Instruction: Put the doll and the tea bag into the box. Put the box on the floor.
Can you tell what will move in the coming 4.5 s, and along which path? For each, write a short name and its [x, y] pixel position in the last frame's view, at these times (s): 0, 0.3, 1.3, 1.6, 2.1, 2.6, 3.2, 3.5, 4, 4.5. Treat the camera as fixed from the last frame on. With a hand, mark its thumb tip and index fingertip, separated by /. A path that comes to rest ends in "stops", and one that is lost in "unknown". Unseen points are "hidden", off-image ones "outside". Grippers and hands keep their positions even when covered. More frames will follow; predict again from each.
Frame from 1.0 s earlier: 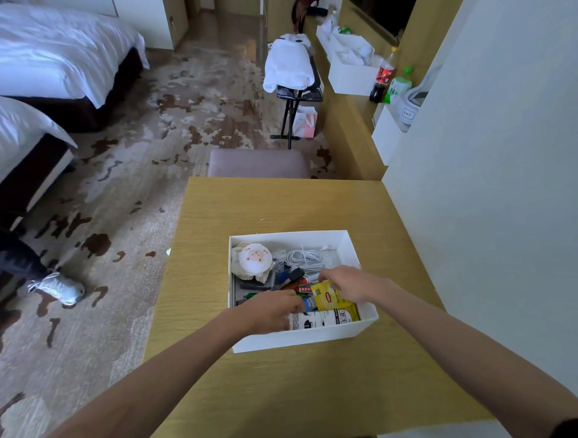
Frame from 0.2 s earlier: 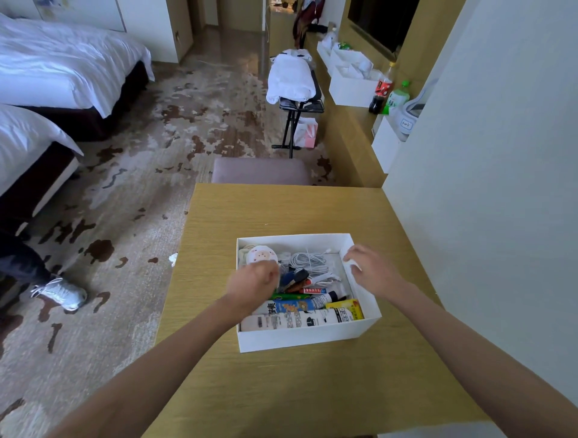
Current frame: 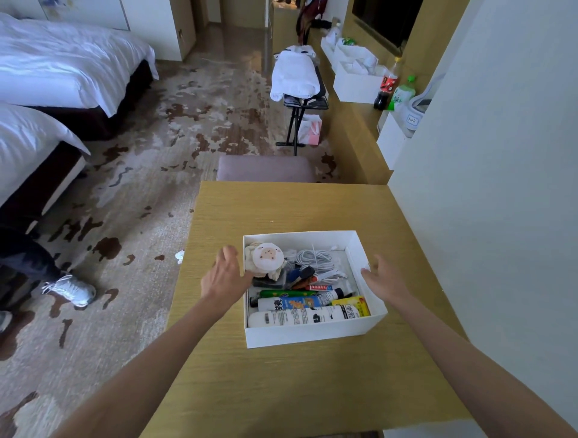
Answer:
white rectangular box: [312, 288] [309, 286] [186, 321] outside outside hidden hidden hidden hidden hidden
yellow tea bag: [351, 306] [352, 306] [249, 314] [87, 382] outside outside hidden hidden hidden hidden
left hand: [248, 269]/[235, 257] [254, 291]/[251, 291] [106, 387]/[101, 382] outside outside unknown
right hand: [364, 271]/[371, 259] [364, 288]/[367, 299] [256, 290]/[259, 294] [112, 333]/[112, 336] outside outside unknown

